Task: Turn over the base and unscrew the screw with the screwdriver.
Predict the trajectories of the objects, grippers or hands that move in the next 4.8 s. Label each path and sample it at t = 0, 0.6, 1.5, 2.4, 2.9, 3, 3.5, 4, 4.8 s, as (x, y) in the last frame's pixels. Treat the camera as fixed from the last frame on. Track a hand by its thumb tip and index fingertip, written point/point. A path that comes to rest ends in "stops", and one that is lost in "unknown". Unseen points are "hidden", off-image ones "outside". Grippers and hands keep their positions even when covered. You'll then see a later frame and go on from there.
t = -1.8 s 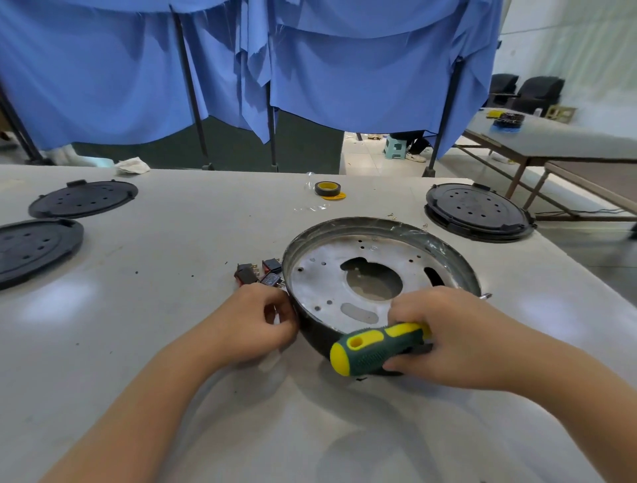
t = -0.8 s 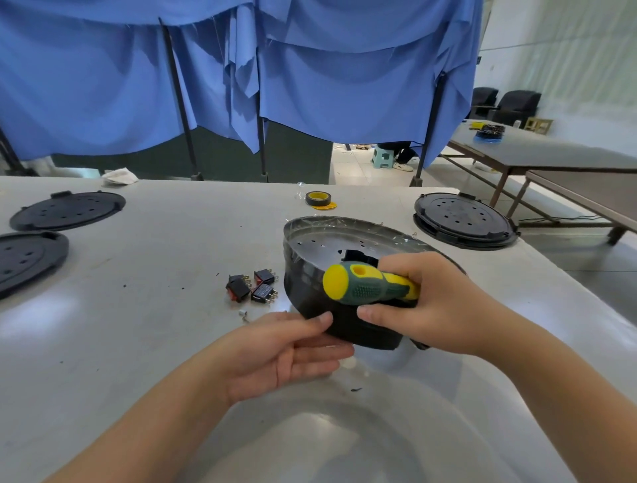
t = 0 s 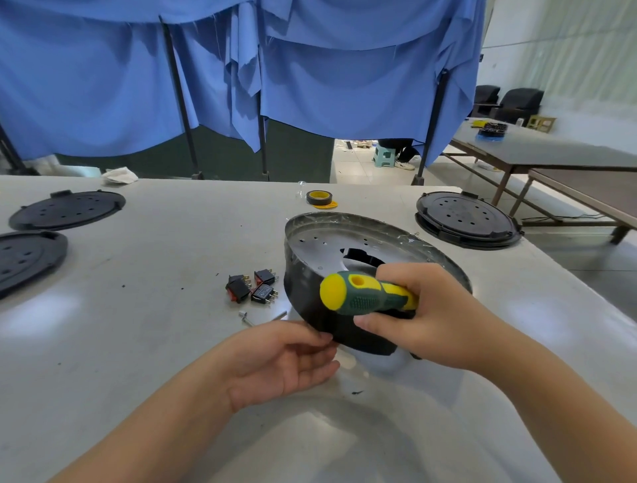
green and yellow screwdriver: (393, 297) (403, 287) (396, 291) (375, 324) (374, 338) (375, 338) (372, 337) (366, 338) (335, 328)
round black base with metal plate: (370, 279) (358, 278) (365, 279) (364, 287) (367, 289) (367, 289) (370, 287) (376, 285) (383, 291)
left hand: (332, 350)/(342, 334) (334, 347)/(354, 325) (299, 374)/(348, 344) (251, 292)/(260, 291) (268, 303)/(268, 304) (267, 303)/(268, 304) (276, 278)/(283, 287) (302, 291)/(305, 272) (285, 295)/(268, 310)
right hand: (357, 315)/(392, 314) (361, 305)/(372, 297) (354, 314)/(377, 312) (352, 337)/(381, 339) (365, 344)/(390, 347) (365, 345)/(389, 348) (363, 343)/(383, 349) (350, 351)/(375, 351) (313, 329)/(347, 339)

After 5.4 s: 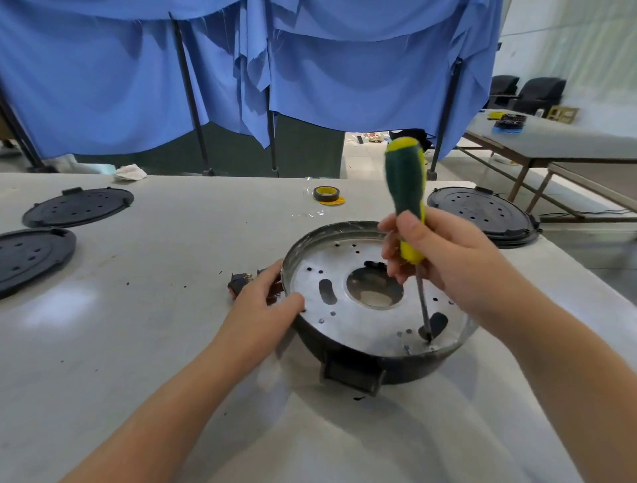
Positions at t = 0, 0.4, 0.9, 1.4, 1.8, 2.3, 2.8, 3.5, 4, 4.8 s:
green and yellow screwdriver: (410, 229) (427, 233) (429, 246) (430, 251) (426, 239) (407, 250) (423, 247) (411, 249) stops
round black base with metal plate: (378, 299) (354, 304) (368, 313) (365, 312) (365, 312) (371, 313) stops
left hand: (297, 303)/(314, 266) (258, 274)/(266, 239) (282, 267)/(282, 235) (331, 322)/(339, 334) (330, 323)/(340, 333) (363, 331)/(380, 335) (369, 338)/(390, 337) (394, 329)/(407, 332) (405, 335)/(404, 335) (412, 334)/(409, 331)
right hand: (400, 217)/(377, 231) (432, 215)/(403, 222) (433, 228)/(407, 238) (435, 229)/(405, 240) (406, 241)/(396, 253) (370, 253)/(392, 279) (376, 265)/(409, 284) (382, 280)/(399, 262) (412, 262)/(366, 237) (408, 260)/(383, 227)

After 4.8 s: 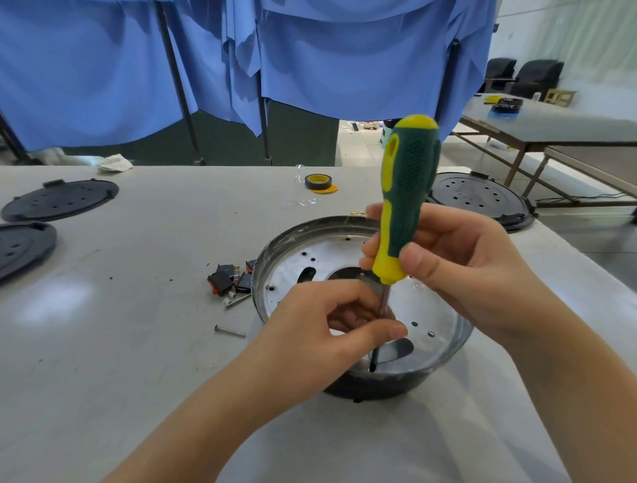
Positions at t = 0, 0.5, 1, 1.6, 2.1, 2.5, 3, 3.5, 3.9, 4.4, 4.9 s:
left hand: (401, 325)/(398, 321) (407, 338)/(380, 325) (400, 338)/(385, 328) (394, 335)/(394, 329) (390, 332)/(395, 321) (389, 329)/(402, 315) (387, 327)/(401, 313) (393, 329)/(401, 323) (403, 337)/(382, 328) (401, 339)/(378, 329) (400, 338)/(382, 334)
right hand: (395, 248)/(369, 213) (377, 277)/(373, 219) (399, 258)/(375, 222) (401, 252)/(373, 224) (396, 251)/(364, 217) (400, 252)/(369, 218) (397, 253)/(366, 219) (395, 257)/(365, 225) (383, 276)/(367, 225) (386, 272)/(365, 229) (381, 280)/(367, 232)

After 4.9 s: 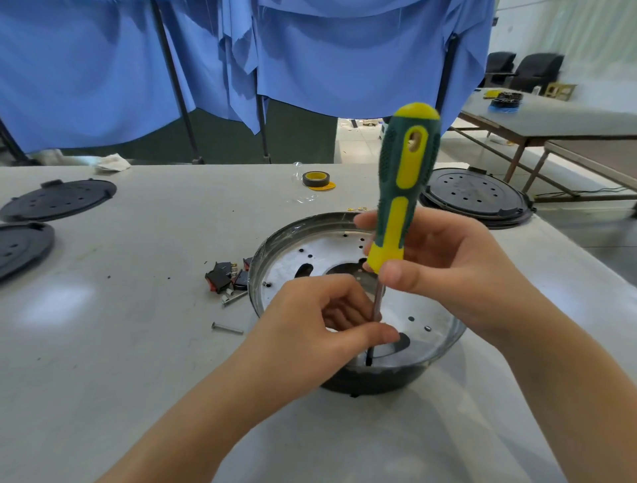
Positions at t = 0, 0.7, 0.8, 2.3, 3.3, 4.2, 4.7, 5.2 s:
green and yellow screwdriver: (391, 232) (390, 230) (392, 229) (375, 241) (417, 206) (391, 227) (380, 230) (382, 229)
left hand: (397, 333)/(378, 329) (399, 328)/(383, 320) (393, 316)/(393, 316) (385, 351)/(383, 356) (341, 330)/(382, 337) (341, 333)/(386, 332) (377, 318)/(395, 310) (384, 317)/(400, 301)
right hand: (376, 275)/(362, 227) (389, 249)/(363, 209) (393, 243)/(363, 205) (364, 253)/(352, 218) (421, 211)/(396, 193) (365, 261)/(374, 232) (389, 238)/(349, 211) (391, 245)/(364, 217)

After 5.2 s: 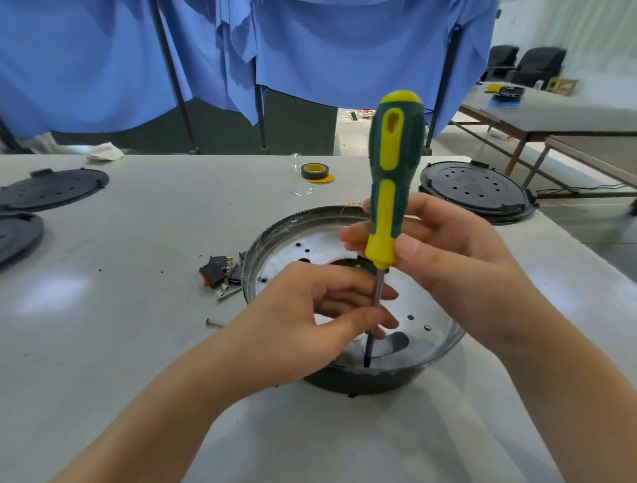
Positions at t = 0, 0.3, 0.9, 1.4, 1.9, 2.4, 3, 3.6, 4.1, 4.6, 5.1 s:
green and yellow screwdriver: (384, 224) (389, 225) (394, 224) (394, 220) (423, 201) (384, 224) (382, 224) (383, 229) (364, 241) (395, 334) (401, 323)
long silver screw: hidden hidden hidden (364, 365) hidden hidden (376, 351) (216, 284) (224, 304) (232, 325) (232, 325)
left hand: (385, 316)/(402, 299) (397, 322)/(382, 309) (390, 323)/(401, 311) (378, 311)/(400, 311) (382, 353)/(391, 341) (384, 358)/(379, 362) (372, 321)/(384, 330) (208, 272)/(219, 276) (231, 288)/(239, 280) (230, 271)/(245, 267) (227, 266)/(247, 264)
right hand: (394, 240)/(366, 211) (392, 251)/(367, 211) (400, 236)/(367, 200) (402, 235)/(375, 202) (427, 202)/(405, 181) (385, 229)/(367, 204) (378, 230)/(369, 205) (384, 236)/(361, 215) (370, 248)/(341, 234) (370, 422)/(392, 343) (367, 369)/(412, 338)

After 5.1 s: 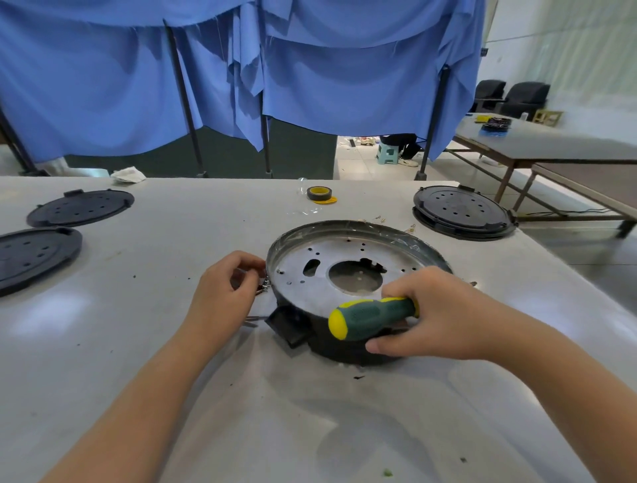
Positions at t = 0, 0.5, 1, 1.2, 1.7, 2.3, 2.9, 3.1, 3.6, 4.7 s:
green and yellow screwdriver: (396, 311) (402, 268) (397, 273) (398, 272) (394, 285) (359, 308) (388, 320) (371, 326) (368, 257) (430, 227)
round black base with metal plate: (358, 289) (350, 269) (348, 269) (351, 269) (355, 274) (374, 277) (367, 290) stops
small metal spacer: hidden (360, 369) (356, 367) hidden hidden hidden hidden hidden hidden (265, 297)
left hand: (251, 271)/(268, 268) (279, 309)/(295, 308) (371, 372)/(367, 367) (349, 366)/(347, 365) (253, 294)/(256, 293) (300, 269)/(306, 283) (272, 265)/(278, 281) (301, 267)/(304, 261) (298, 294)/(284, 240) (378, 352)/(325, 342)
right hand: (370, 346)/(405, 323) (361, 297)/(391, 294) (356, 299)/(383, 295) (359, 300)/(386, 294) (357, 313)/(391, 303) (321, 325)/(377, 320) (363, 345)/(400, 328) (341, 343)/(375, 335) (339, 268)/(345, 278) (427, 207)/(408, 221)

